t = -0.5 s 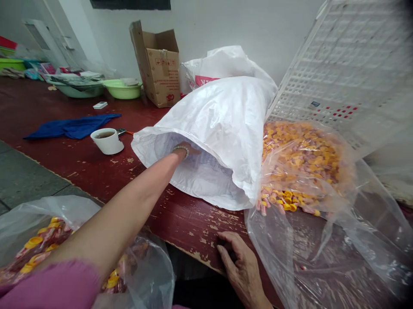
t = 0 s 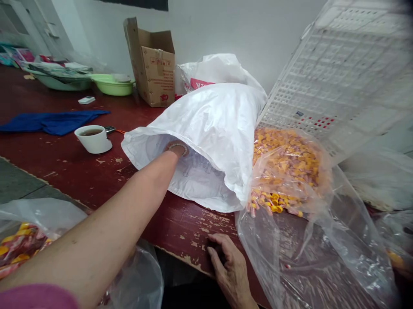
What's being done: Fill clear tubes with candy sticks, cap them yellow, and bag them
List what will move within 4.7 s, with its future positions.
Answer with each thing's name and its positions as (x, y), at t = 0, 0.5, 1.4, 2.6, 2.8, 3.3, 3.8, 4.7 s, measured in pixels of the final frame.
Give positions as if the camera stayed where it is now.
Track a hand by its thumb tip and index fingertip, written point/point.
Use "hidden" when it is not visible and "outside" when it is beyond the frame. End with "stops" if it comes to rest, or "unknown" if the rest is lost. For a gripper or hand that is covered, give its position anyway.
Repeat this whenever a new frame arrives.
bunch of clear tubes: hidden hidden (213, 223) (227, 234) (230, 245) (241, 240) (236, 230) (253, 274)
right hand: (214, 248)/(209, 239) (215, 248)/(210, 239) (213, 221)/(212, 202) (232, 243)/(230, 227) (232, 247)/(224, 231) (231, 235)/(233, 222) (242, 245)/(243, 229) (244, 267)/(239, 250)

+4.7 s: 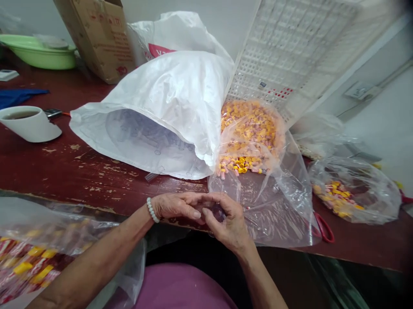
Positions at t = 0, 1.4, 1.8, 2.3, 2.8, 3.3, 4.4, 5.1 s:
bunch of clear tubes: (213, 211) (197, 190) (200, 194) (207, 197) (204, 196) (204, 196) (211, 205) (208, 199)
yellow-capped candy stick: hidden hidden hidden (250, 184) (385, 180) hidden hidden hidden
yellow-capped candy stick: hidden hidden hidden hidden hidden (250, 197) (224, 208) (216, 199)
left hand: (206, 220)/(220, 212) (210, 203)/(204, 192) (214, 207)/(208, 196) (219, 211)/(214, 198) (218, 207)/(210, 195) (217, 208)/(212, 198) (218, 219)/(219, 208) (220, 214)/(216, 202)
right hand: (207, 210)/(202, 199) (236, 172)/(234, 169) (248, 176)/(244, 170) (259, 174)/(252, 171) (367, 173)/(379, 167) (255, 192)/(249, 189) (238, 226)/(228, 207) (249, 197)/(249, 193)

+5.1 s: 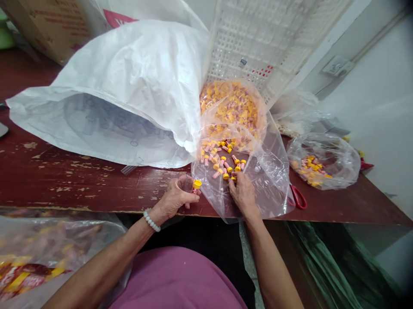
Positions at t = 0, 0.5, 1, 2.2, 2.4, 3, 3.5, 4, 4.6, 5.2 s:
bunch of clear tubes: (188, 185) (197, 191) (193, 190) (197, 200) (192, 192) (198, 195) (208, 206) (180, 201) outside outside
yellow-capped candy stick: (233, 178) (211, 192) (199, 189) (204, 201) (198, 193) (203, 196) hidden hidden hidden hidden
left hand: (200, 198)/(197, 187) (200, 199)/(201, 193) (195, 200)/(198, 191) (199, 206)/(204, 198) (196, 201)/(200, 192) (195, 202)/(202, 194) (202, 211)/(208, 208) (197, 219)/(197, 208) (33, 261)/(20, 253) outside
right hand: (231, 179)/(232, 175) (216, 197)/(209, 183) (224, 191)/(213, 183) (222, 197)/(205, 188) (231, 173)/(227, 164) (215, 193)/(202, 183) (215, 165)/(217, 150) (179, 220)/(185, 182) (137, 236)/(135, 205) (157, 223)/(151, 213)

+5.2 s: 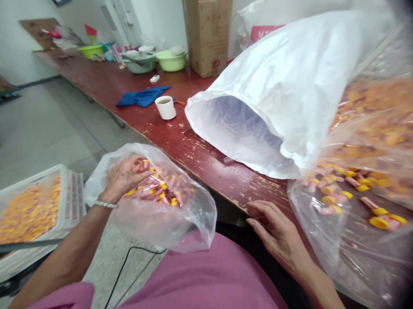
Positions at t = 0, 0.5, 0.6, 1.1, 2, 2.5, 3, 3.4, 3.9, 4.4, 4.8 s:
bunch of clear tubes: hidden hidden hidden hidden (243, 151) (248, 155) (253, 159) (255, 159) (250, 158) (256, 170) (249, 156)
single clear tube: (229, 160) (227, 149) (226, 147) (223, 135) hidden hidden hidden hidden hidden hidden hidden
left hand: (155, 170)/(149, 161) (233, 163)/(238, 155) (231, 162)/(235, 157) (225, 131)/(219, 134) (238, 128)/(240, 133) (238, 126)/(230, 120) (253, 159)/(261, 149) (262, 165)/(266, 151) (259, 166)/(259, 153) (256, 175)/(261, 171) (262, 165)/(253, 157)
right hand: (253, 219)/(250, 207) (262, 163)/(252, 155) (255, 150)/(246, 140) (242, 139)/(238, 136) (235, 153)/(239, 150) (271, 165)/(266, 165) (258, 150)/(264, 147) (247, 160)/(263, 148) (265, 153)/(268, 143) (271, 155)/(266, 148) (276, 159)/(288, 154)

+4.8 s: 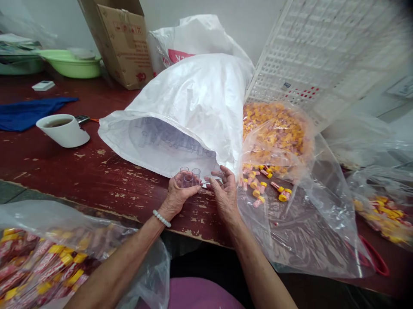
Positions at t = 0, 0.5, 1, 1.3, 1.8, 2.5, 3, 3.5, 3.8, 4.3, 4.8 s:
bunch of clear tubes: (188, 179) (199, 188) (207, 193) (210, 195) (210, 200) (225, 208) (237, 225) (238, 197) (235, 197) (230, 203) (230, 202)
yellow-capped candy stick: hidden hidden hidden hidden (269, 193) (259, 208) (250, 223) (248, 192) (245, 193) (242, 198) (238, 198)
left hand: (202, 186)/(193, 180) (214, 197)/(207, 188) (220, 202)/(213, 193) (223, 207)/(215, 197) (225, 212)/(219, 201) (235, 226)/(230, 212) (253, 244)/(243, 227) (255, 215)/(243, 200) (251, 215)/(237, 198) (245, 218)/(235, 204) (240, 214)/(232, 203)
right hand: (212, 176)/(220, 168) (213, 186)/(211, 180) (219, 199)/(210, 189) (272, 199)/(264, 190) (266, 199)/(262, 196) (252, 207)/(242, 197) (259, 182)/(258, 172) (257, 185)/(243, 177) (255, 189)/(243, 182) (283, 195)/(280, 192) (283, 200)/(279, 190)

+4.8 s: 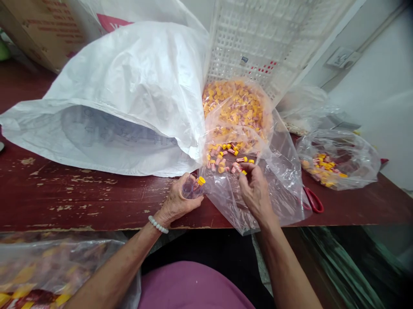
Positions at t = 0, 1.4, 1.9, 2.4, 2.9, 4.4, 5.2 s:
right hand: (241, 174)/(238, 166) (240, 162)/(241, 158) (190, 203)/(197, 178) (186, 205)/(187, 182) (234, 164)/(234, 163) (236, 160)/(233, 156) (195, 187)/(191, 175)

